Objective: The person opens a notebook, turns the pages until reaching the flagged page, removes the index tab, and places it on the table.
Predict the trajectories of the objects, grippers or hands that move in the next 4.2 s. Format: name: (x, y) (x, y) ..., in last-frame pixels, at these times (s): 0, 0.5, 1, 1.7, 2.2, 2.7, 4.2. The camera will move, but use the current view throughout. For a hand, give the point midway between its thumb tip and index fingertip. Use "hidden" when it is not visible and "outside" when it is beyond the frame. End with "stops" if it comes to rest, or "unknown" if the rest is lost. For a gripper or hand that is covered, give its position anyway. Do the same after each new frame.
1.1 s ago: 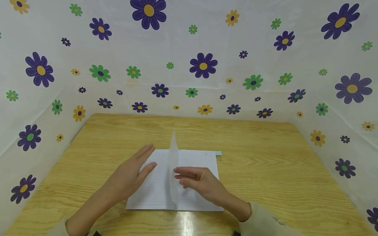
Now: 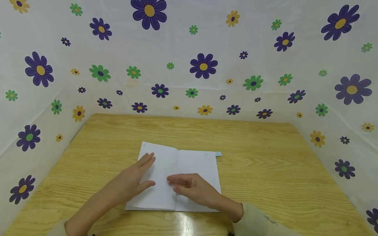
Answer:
left hand: (157, 168) (158, 182) (158, 185) (152, 183) unknown
right hand: (171, 181) (175, 182) (205, 181) (210, 180) (208, 185) (211, 173) (200, 164)

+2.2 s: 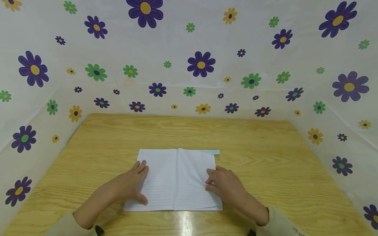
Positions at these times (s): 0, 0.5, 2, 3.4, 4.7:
right hand: (207, 184) (210, 172) (198, 163) (178, 176) (171, 185)

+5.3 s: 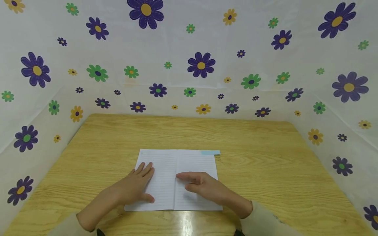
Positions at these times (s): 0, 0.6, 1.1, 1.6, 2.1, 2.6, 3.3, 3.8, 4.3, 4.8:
light blue index tab: (211, 153) (211, 153) (211, 153) (211, 153) (210, 153) (210, 152) (209, 151) (213, 145) (216, 144) (228, 145)
right hand: (182, 179) (209, 166) (220, 160) (218, 153) (215, 152) (215, 151) (216, 149) (220, 146) (223, 145) (233, 145)

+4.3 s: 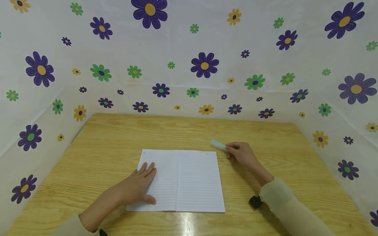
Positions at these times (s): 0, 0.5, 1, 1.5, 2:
light blue index tab: (219, 145) (231, 146) (240, 148) (245, 152) (246, 154)
right hand: (225, 146) (236, 147) (245, 149) (250, 153) (251, 155)

